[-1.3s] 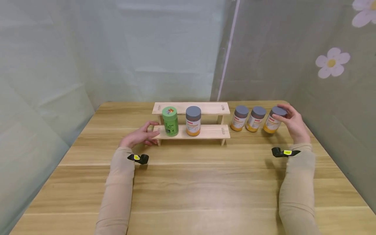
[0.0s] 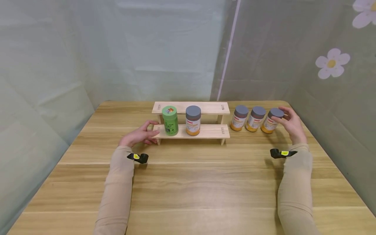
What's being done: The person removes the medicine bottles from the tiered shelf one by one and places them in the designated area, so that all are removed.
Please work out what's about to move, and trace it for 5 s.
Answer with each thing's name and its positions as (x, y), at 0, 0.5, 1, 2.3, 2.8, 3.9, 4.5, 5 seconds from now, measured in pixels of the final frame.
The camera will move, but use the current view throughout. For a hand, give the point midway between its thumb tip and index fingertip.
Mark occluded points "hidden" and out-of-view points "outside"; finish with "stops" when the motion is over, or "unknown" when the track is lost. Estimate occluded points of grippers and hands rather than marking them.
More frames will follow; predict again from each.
right hand: (270, 110) (269, 111) (271, 107) (248, 102) (243, 102) (225, 106) (213, 109) (204, 111)

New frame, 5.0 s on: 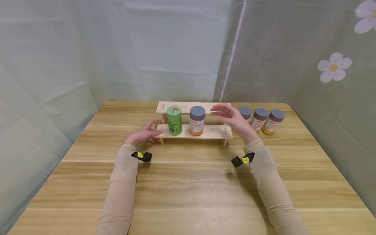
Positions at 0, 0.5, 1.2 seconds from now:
right hand: (208, 112) (203, 111) (192, 112)

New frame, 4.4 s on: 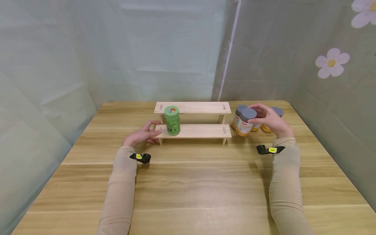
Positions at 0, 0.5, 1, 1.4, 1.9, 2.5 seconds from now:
gray-capped white and orange medicine bottle: (246, 123) (244, 127) (245, 129) stops
right hand: (242, 115) (241, 119) (241, 122) (242, 123) (242, 121) (243, 115)

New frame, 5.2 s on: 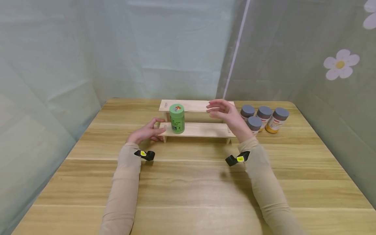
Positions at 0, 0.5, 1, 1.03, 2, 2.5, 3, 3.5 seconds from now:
green medicine bottle: (177, 119) (177, 119) (177, 119) (177, 119) (177, 118) (178, 119) (183, 119) (195, 118)
right hand: (204, 108) (196, 109) (181, 115) (180, 115) (171, 114) (171, 113) (176, 115) (188, 114)

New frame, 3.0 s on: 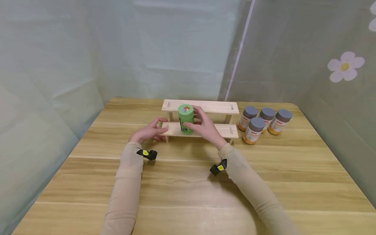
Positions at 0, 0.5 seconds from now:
green medicine bottle: (186, 119) (198, 119)
right hand: (179, 115) (191, 114)

